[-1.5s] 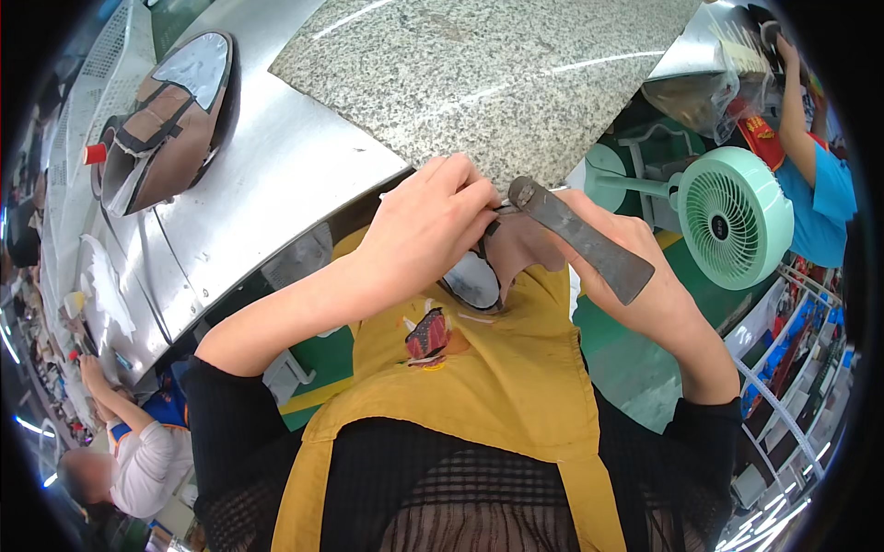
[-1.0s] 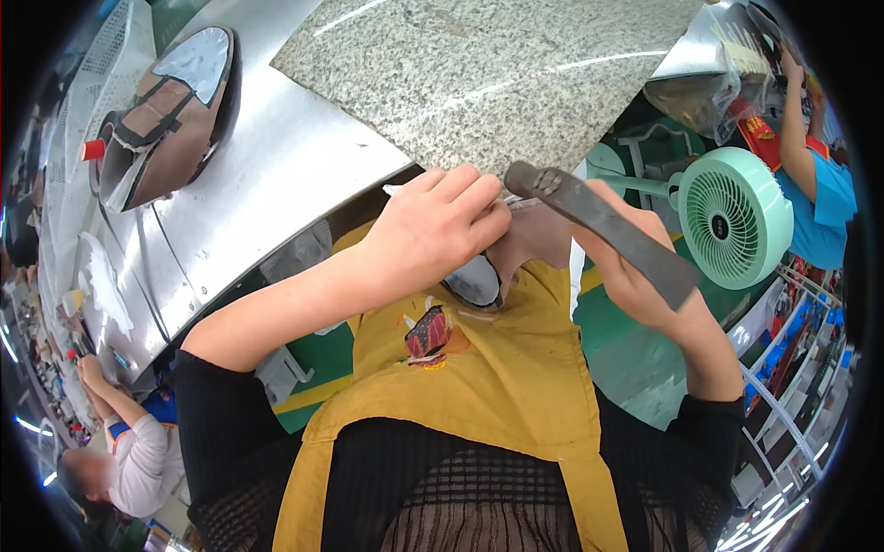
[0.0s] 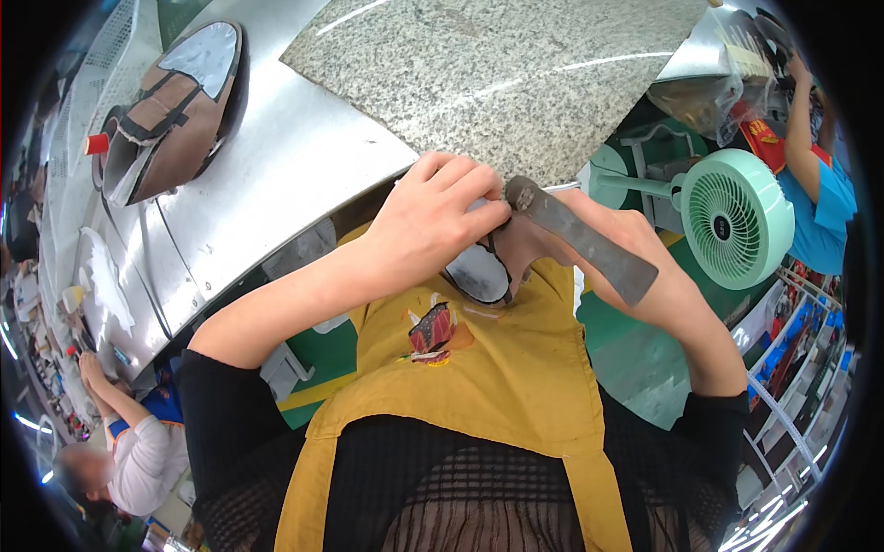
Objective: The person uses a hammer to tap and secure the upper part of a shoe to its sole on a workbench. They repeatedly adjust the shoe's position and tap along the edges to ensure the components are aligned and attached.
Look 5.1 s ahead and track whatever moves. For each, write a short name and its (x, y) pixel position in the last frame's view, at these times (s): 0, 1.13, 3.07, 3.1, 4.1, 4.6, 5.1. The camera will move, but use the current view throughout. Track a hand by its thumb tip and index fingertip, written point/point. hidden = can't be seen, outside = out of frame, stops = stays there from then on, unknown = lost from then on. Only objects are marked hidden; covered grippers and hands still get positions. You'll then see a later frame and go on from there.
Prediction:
metal hammer with wooden handle: (580, 236) (629, 185) hidden hidden (563, 83) (603, 43) (612, 38)
brown shoe upper with black straps: (507, 251) (502, 228) (483, 94) (489, 85) outside stops
brown shoe upper with black straps: (170, 113) (170, 113) (170, 113) (170, 113) (158, 114) (393, 19) (396, 18)
left hand: (475, 225)/(491, 214) (487, 212)/(482, 195) (409, 179)/(409, 147) (401, 175)/(401, 145) (124, 143)/(112, 142) (374, 82)/(364, 59) (374, 68)/(341, 79)
right hand: (567, 242)/(546, 208) (586, 223)/(568, 190) (574, 44)/(557, 56) (579, 35)/(562, 49) (551, 129)/(543, 82) (570, 54)/(551, 17) (573, 51)/(557, 11)

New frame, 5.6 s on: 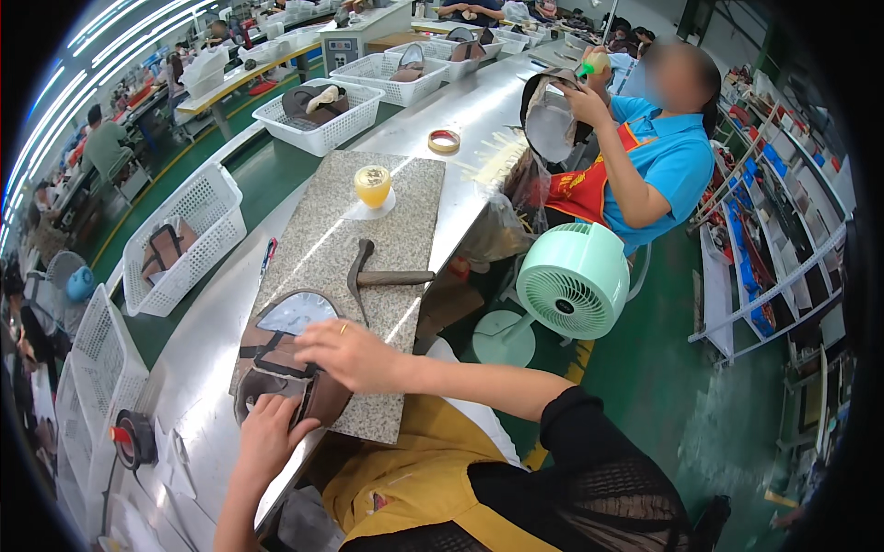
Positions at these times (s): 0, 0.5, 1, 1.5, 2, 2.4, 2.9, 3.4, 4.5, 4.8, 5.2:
brown shoe upper with black straps: (293, 364) (298, 379) (283, 331) (297, 349) (318, 355) (327, 367) (339, 362) (336, 380) (444, 471) (438, 474) (447, 466)
left hand: (311, 421)/(295, 405) (285, 428)/(272, 419) (225, 355)/(242, 332) (237, 380)/(262, 356) (258, 401)/(283, 375) (253, 408)/(284, 393) (310, 378)/(290, 348) (358, 450)/(358, 423) (433, 481)/(442, 441) (417, 482)/(432, 447) (412, 470)/(414, 457)
right hand: (328, 364)/(302, 356) (319, 382)/(285, 372) (324, 391)/(315, 333) (342, 398)/(324, 341) (352, 308)/(339, 295) (367, 309)/(365, 289) (365, 330)/(361, 308) (382, 322)/(380, 301) (433, 426)/(417, 429) (465, 440)/(461, 436) (485, 438)/(478, 425)

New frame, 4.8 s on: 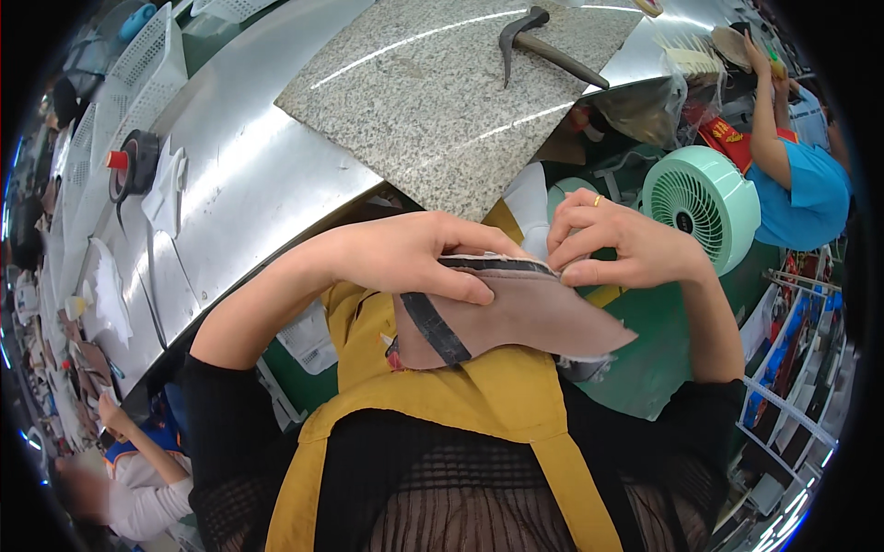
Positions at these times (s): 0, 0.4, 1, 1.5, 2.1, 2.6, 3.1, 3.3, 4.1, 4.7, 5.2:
brown shoe upper with black straps: (507, 306) (514, 301) (502, 295) (492, 279) (476, 258) (471, 259) (475, 264) (473, 263) (473, 273) (500, 275) (550, 287)
left hand: (492, 305)/(527, 267) (479, 284)/(484, 268) (439, 287)/(449, 276) (424, 274)/(438, 251) (418, 278)/(421, 265) (413, 278)/(417, 265) (424, 280)/(414, 270) (423, 282)/(413, 267) (403, 271)/(412, 237) (453, 266)/(454, 255) (526, 298)/(539, 257)
right hand: (570, 282)/(559, 273) (583, 293)/(583, 273) (569, 261)/(572, 248) (564, 252)/(567, 240) (540, 265)/(537, 257) (537, 264)/(537, 259) (540, 266)/(542, 261) (540, 265)/(542, 260) (536, 265)/(539, 260) (557, 256)/(538, 242) (589, 286)/(588, 278)

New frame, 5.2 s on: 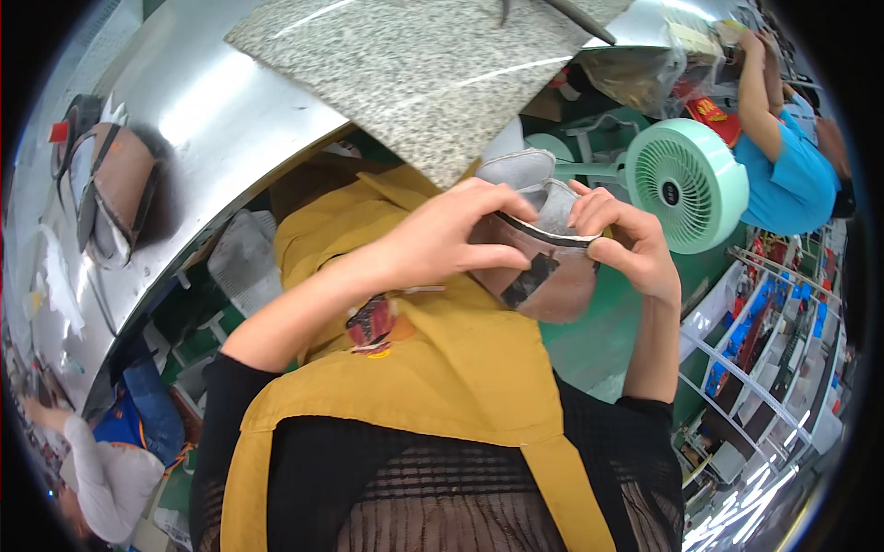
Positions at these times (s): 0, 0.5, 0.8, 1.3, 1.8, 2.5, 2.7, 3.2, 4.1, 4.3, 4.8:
brown shoe upper with black straps: (541, 251) (573, 273) (565, 269) (472, 260) (462, 251) (456, 237) (461, 217) (474, 203) (481, 185) (480, 186) (492, 179)
left hand: (512, 263)/(528, 216) (513, 255)/(543, 222) (511, 253)/(532, 223) (462, 235)/(461, 206) (393, 253)/(408, 189) (421, 214)/(420, 198) (425, 189)/(421, 177) (451, 171)/(449, 162) (455, 152)/(459, 145) (456, 154)/(463, 147) (441, 164)/(462, 148)
right hand: (587, 253)/(585, 244) (680, 243)/(670, 244) (670, 231)/(657, 232) (530, 266)/(514, 212) (488, 268)/(492, 224) (488, 202)/(492, 193) (486, 180)/(491, 172) (485, 172)/(495, 163) (497, 147)/(499, 140) (501, 152)/(502, 144) (516, 107)/(520, 83)

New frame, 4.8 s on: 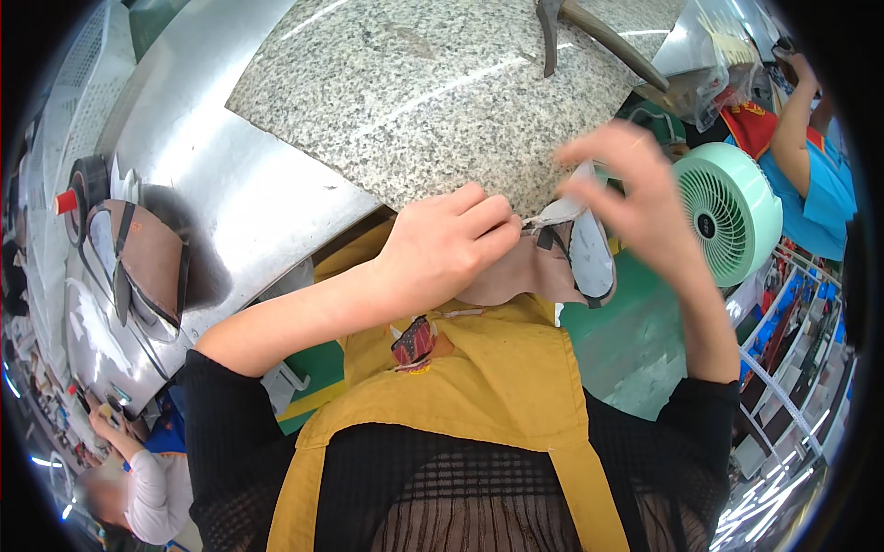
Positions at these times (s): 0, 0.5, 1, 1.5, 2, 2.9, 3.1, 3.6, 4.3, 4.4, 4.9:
metal hammer with wooden handle: (591, 26) (636, 58) (630, 243) (630, 257) (614, 274) (636, 263) (629, 258) (613, 264) (586, 278) (603, 278) (562, 288)
brown shoe upper with black straps: (536, 259) (540, 261) (521, 267) (524, 272) (517, 275) (515, 271) (512, 271) (512, 273) (503, 274) (505, 273) (490, 275)
left hand: (486, 238)/(508, 226) (482, 258)/(500, 249) (498, 233)/(518, 220) (487, 246)/(523, 232) (484, 245)/(512, 236) (472, 245)/(504, 231) (472, 246)/(500, 235) (465, 244)/(489, 233) (451, 244)/(476, 235) (453, 245)/(475, 237) (447, 244)/(465, 233)
right hand: (566, 187)/(572, 156) (617, 85)/(601, 80) (611, 264)/(602, 237) (601, 275)/(593, 235) (595, 294)/(584, 247) (596, 275)/(587, 237) (596, 281)/(579, 239) (586, 297)/(574, 240) (567, 295)/(553, 244) (567, 296)/(555, 244) (550, 297)/(534, 255)

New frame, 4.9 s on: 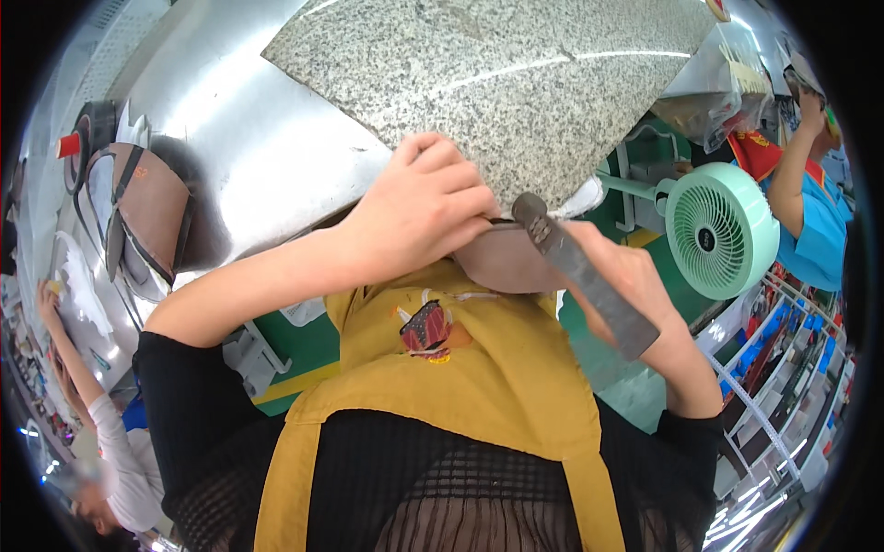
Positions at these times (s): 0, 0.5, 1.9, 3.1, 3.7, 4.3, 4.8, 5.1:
metal hammer with wooden handle: (581, 270) (589, 268) (632, 228) (596, 263) (566, 287) (629, 179) (608, 265) (613, 262)
left hand: (469, 220)/(490, 209) (465, 222)/(488, 218) (479, 228)/(486, 222) (474, 225)/(490, 216) (469, 230)/(488, 224) (486, 237)/(493, 228) (497, 226)/(505, 214) (492, 227)/(500, 216)
right hand: (569, 279)/(558, 236) (576, 277)/(561, 225) (615, 242)/(592, 241) (569, 284)/(564, 238) (565, 285)/(560, 236) (624, 179)/(622, 147) (590, 273)/(581, 243) (592, 266)/(581, 252)

